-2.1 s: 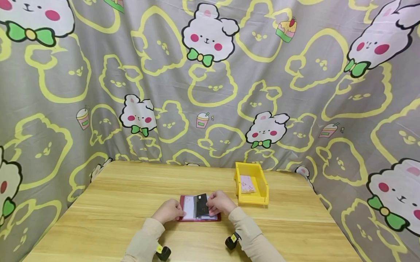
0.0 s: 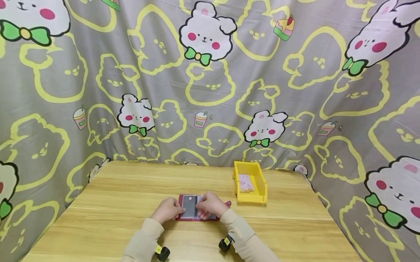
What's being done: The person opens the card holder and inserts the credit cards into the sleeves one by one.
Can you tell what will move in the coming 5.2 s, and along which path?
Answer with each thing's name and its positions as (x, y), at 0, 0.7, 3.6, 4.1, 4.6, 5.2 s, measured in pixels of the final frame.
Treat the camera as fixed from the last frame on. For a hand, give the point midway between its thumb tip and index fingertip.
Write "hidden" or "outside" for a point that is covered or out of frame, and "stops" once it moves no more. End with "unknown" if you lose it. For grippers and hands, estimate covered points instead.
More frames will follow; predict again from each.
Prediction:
right hand: (196, 210) (213, 198) (244, 184) (244, 184) (244, 185) (245, 179)

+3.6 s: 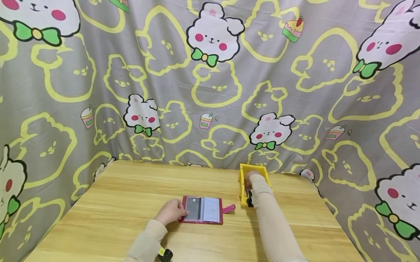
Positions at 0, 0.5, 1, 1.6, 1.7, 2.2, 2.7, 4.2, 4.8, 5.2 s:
pink credit card: hidden hidden hidden (248, 184) (248, 184) (249, 183) (251, 178) (232, 182) (215, 192) (213, 197)
right hand: (248, 187) (249, 187) (249, 188) (250, 182) (250, 181) (252, 178) (256, 175) (238, 180) (220, 190) (219, 195)

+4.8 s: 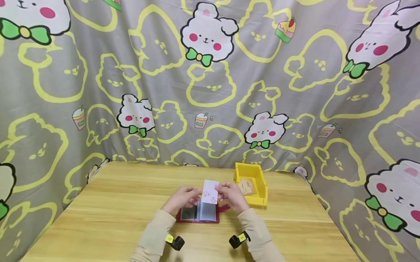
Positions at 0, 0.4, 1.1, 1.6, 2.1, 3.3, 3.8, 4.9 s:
pink credit card: (211, 191) (209, 196) (200, 196) (191, 204) (193, 206) (205, 208) stops
left hand: (200, 194) (202, 199) (193, 200) (185, 209) (187, 212) (198, 212) (200, 211) (196, 207)
right hand: (216, 189) (215, 194) (214, 197) (215, 207) stops

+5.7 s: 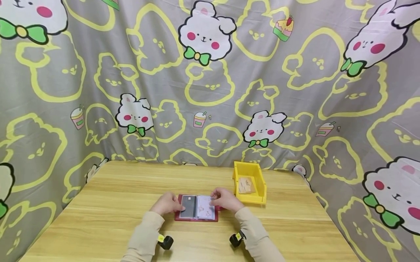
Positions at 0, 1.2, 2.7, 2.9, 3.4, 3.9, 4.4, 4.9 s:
right hand: (211, 203) (209, 203) (208, 205) (207, 208) (207, 211) (207, 208) (209, 204) (204, 200)

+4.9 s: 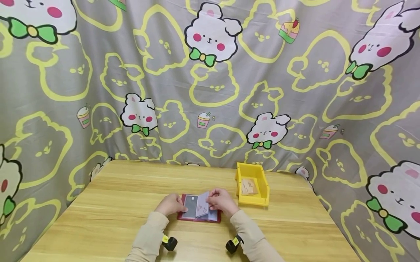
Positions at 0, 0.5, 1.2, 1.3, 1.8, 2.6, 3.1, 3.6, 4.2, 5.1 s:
pink credit card: (203, 205) (200, 205) (189, 208) (189, 208) (193, 207) stops
right hand: (207, 200) (199, 196) (188, 201) (189, 201) (198, 196) (247, 167) (247, 177) (248, 180) (247, 179) (253, 181)

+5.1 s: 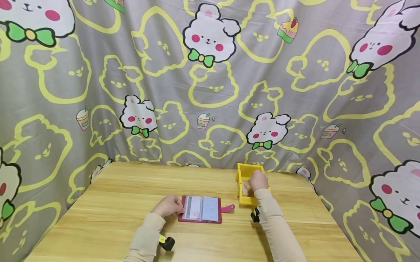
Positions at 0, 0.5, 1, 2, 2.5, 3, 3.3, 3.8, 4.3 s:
gold credit card: hidden (253, 174) (253, 170) (217, 182) (206, 192) (201, 193) (196, 190) (189, 195) (193, 204)
left hand: (182, 213) (182, 213) (182, 213) (187, 203) (199, 199) (197, 198) (190, 193) (183, 200) (188, 210)
right hand: (253, 182) (258, 178) (262, 175) (223, 181) (212, 190) (211, 191) (216, 185) (219, 187) (213, 207)

